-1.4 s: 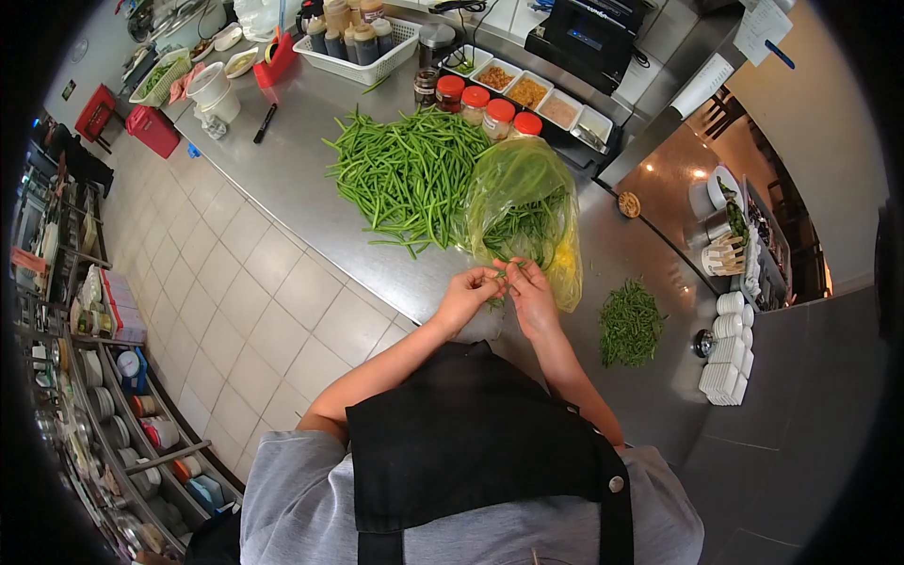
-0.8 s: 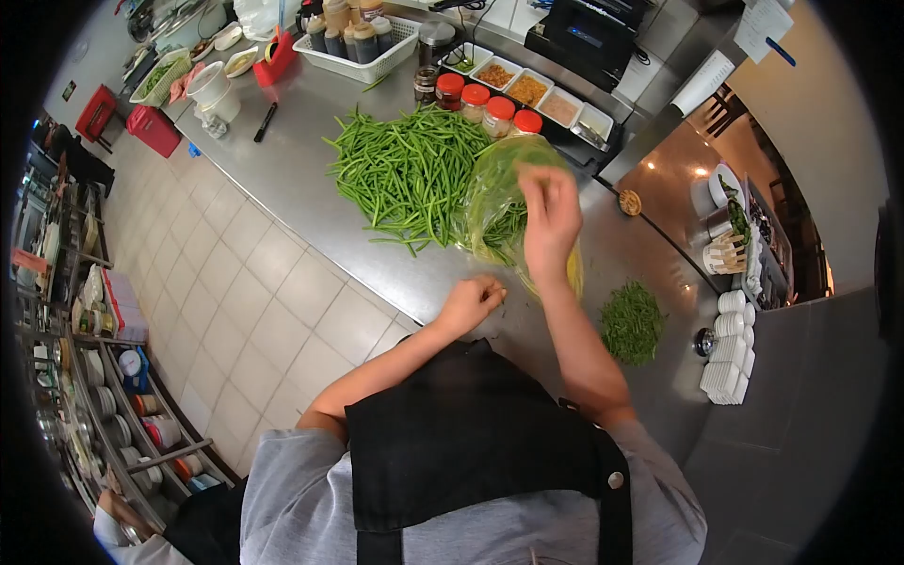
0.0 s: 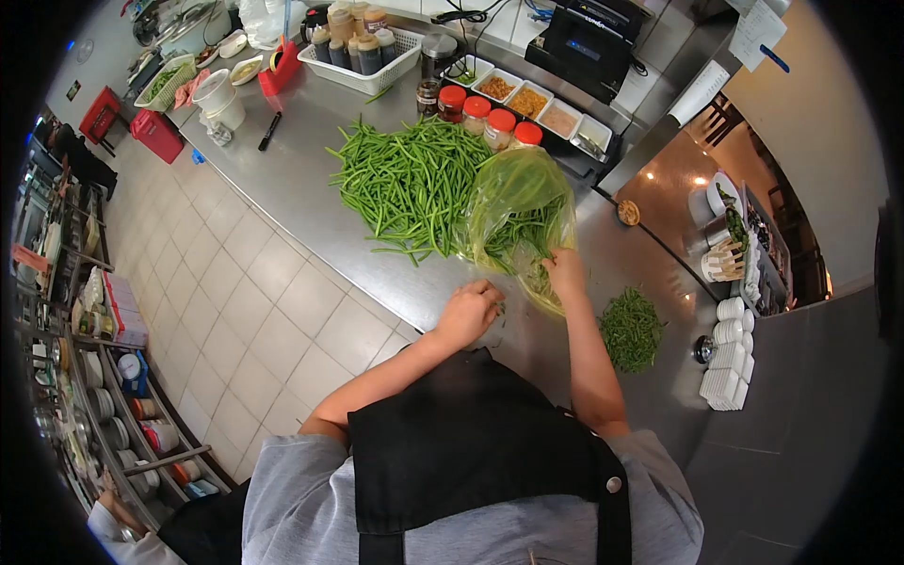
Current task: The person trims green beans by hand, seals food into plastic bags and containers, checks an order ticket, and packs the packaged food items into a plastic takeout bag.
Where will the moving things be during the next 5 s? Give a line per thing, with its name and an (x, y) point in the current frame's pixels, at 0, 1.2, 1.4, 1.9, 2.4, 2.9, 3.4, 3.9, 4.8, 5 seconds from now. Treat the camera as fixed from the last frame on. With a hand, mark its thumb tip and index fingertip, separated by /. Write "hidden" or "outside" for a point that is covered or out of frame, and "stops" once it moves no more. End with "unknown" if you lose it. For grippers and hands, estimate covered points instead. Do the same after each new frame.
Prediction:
green bean: hidden (521, 282) (513, 287) (511, 292) (513, 288) (511, 278) (503, 288) (500, 289) (501, 290) (506, 292)
left hand: (494, 309)/(501, 297) (501, 294)/(497, 299) (502, 296)/(500, 298) (498, 302)/(505, 303) (507, 304)/(512, 310) (500, 309)/(496, 304) (499, 289)/(501, 291) (491, 283)/(501, 291) (495, 296)/(496, 299) (489, 281)/(484, 278)
right hand: (544, 261)/(554, 249) (526, 286)/(522, 285) (519, 286)/(517, 282) (523, 278)/(520, 275) (527, 270)/(528, 267) (515, 286)/(524, 277) (508, 296)/(510, 284) (508, 293)/(510, 286) (510, 297)/(512, 288) (515, 297)/(517, 286)

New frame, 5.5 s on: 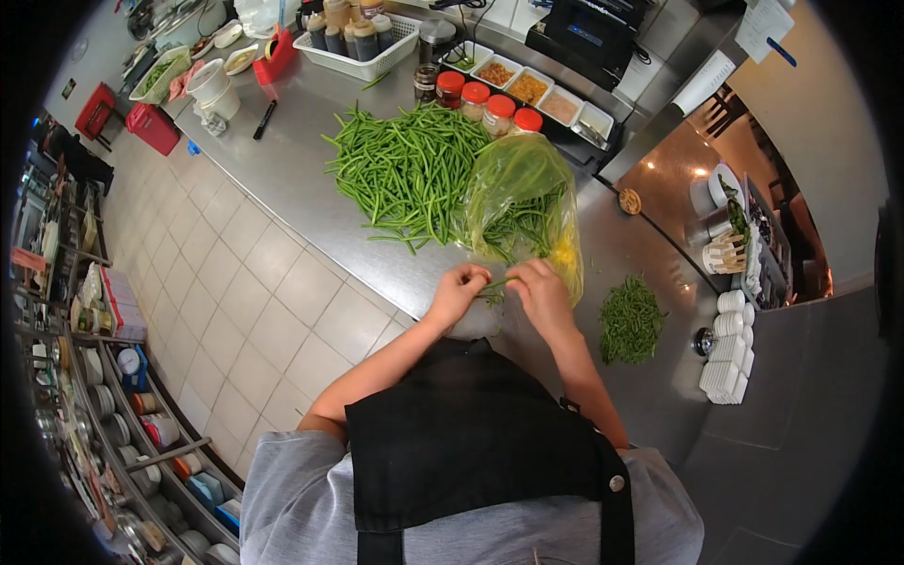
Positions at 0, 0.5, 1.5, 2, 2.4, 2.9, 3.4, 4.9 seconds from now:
left hand: (484, 279)/(486, 279) (488, 292)/(487, 288) (489, 278)/(490, 269) (497, 279)/(509, 276) (498, 285)/(501, 285) (491, 292)/(496, 285) (492, 288)/(490, 285) (488, 287)/(489, 279)
right hand: (512, 283)/(513, 276) (515, 166)/(519, 161) (520, 278)/(513, 265) (528, 255)/(518, 251) (506, 272)/(502, 268) (500, 165)/(498, 142) (516, 249)/(520, 242) (521, 284)/(518, 271)

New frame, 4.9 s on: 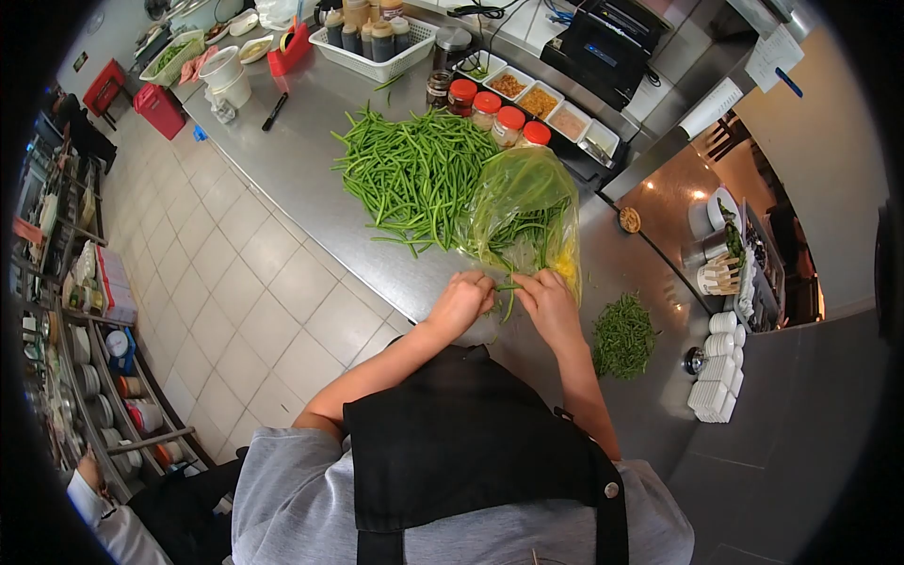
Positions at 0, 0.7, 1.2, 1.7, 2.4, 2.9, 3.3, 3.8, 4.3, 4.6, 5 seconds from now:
green bean: (506, 288) (536, 282) (524, 280) (520, 272) hidden hidden hidden hidden hidden hidden hidden
green bean: (510, 305) (510, 305) (510, 305) (510, 305) (510, 305) (510, 305) (508, 297) (502, 293) (511, 281) (509, 281) hidden
left hand: (489, 295)/(491, 287) (489, 279)/(496, 283) (504, 293)/(510, 295) (505, 288)/(510, 289) (490, 293)/(494, 291) (481, 303)/(484, 296) (491, 290)/(492, 279) (490, 297)/(490, 298) (500, 285)/(509, 293) (498, 295)/(501, 299) (488, 304)/(495, 294)
right hand: (523, 294)/(520, 281) (550, 271)/(543, 266) (539, 269)/(531, 263) (539, 264)/(531, 259) (535, 250)/(531, 237) (508, 266)/(520, 266) (515, 302)/(521, 297) (517, 293)/(516, 287) (532, 264)/(528, 263) (523, 266)/(521, 262) (503, 183)/(508, 169)

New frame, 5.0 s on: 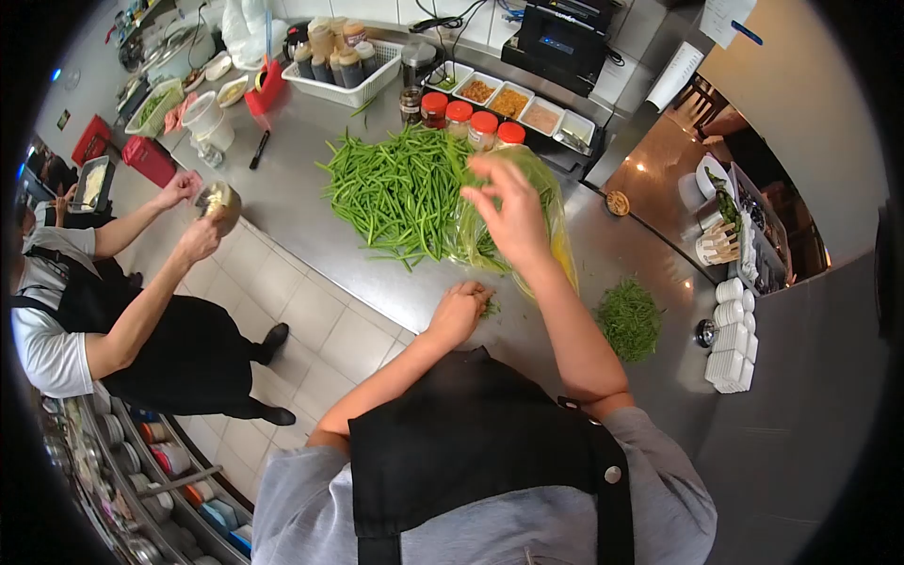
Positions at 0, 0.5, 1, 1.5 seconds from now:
left hand: (483, 307)/(490, 296) (446, 318)/(448, 313) (440, 324)/(446, 319) (347, 338)/(350, 332)
right hand: (471, 187)/(474, 173) (482, 315)/(483, 286) (500, 311)/(509, 281) (548, 292)/(548, 286)

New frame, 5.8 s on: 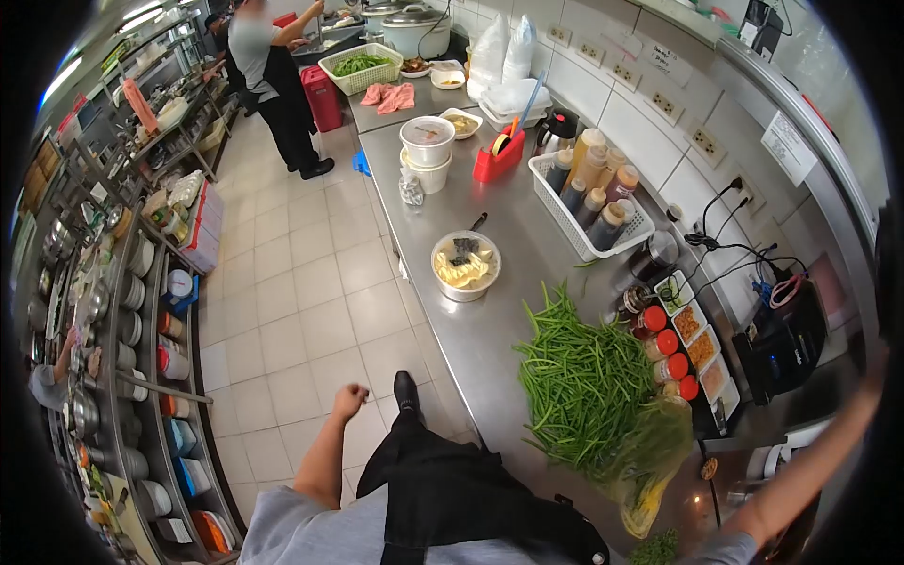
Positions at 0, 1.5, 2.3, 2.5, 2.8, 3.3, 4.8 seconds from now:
round clear plastic food container: (465, 266) (456, 250) (462, 252) (461, 248) (463, 253) (463, 253) (469, 267)
red tape dispenser: (500, 154) (500, 154) (500, 154) (499, 154) (496, 171) (495, 179) (498, 187)
left hand: (365, 376)/(366, 380) (450, 241)/(460, 224) (459, 243)/(462, 218) (462, 236)/(463, 211) (454, 201)/(456, 195) (483, 182)/(494, 199) (452, 248)/(431, 227)

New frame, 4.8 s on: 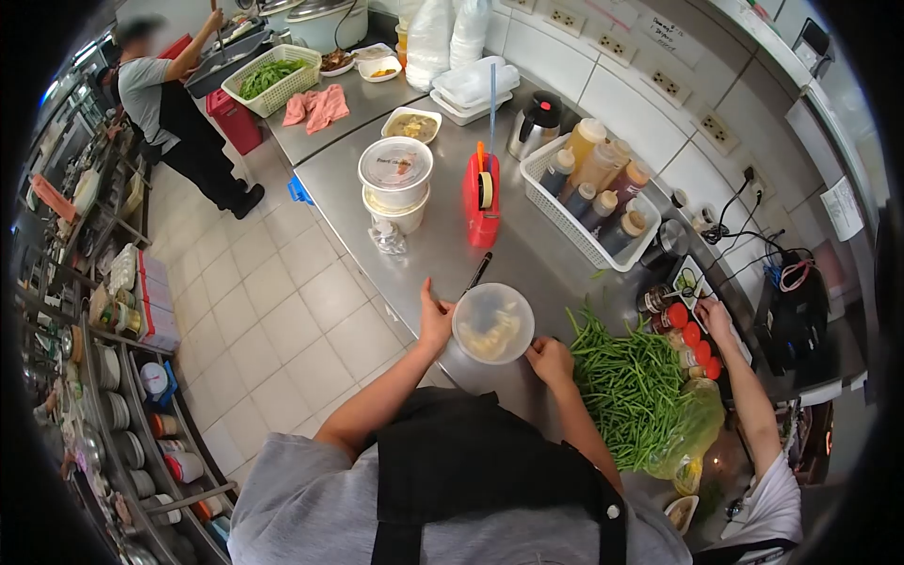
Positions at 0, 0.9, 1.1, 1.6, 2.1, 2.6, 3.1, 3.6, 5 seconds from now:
round clear plastic food container: (493, 326) (494, 325) (495, 327) (498, 327) (504, 336) (502, 332) (485, 304) stops
round clear plastic lid: (493, 322) (494, 321) (495, 323) (500, 321) (506, 332) (504, 328) (486, 302) stops
left hand: (462, 303)/(427, 280) (458, 301)/(462, 302) (459, 302)/(463, 298) (460, 300)/(472, 300) (475, 313)/(479, 308) (475, 317)/(473, 308) (360, 263)/(369, 264) (272, 222)/(274, 222) (402, 114)/(385, 113)
right hand: (523, 348)/(538, 355) (529, 328)/(512, 334) (530, 327)/(512, 330) (538, 324)/(519, 323) (541, 330)/(527, 326) (530, 329)/(530, 332) (467, 78)/(479, 70) outside (450, 84)/(511, 46)

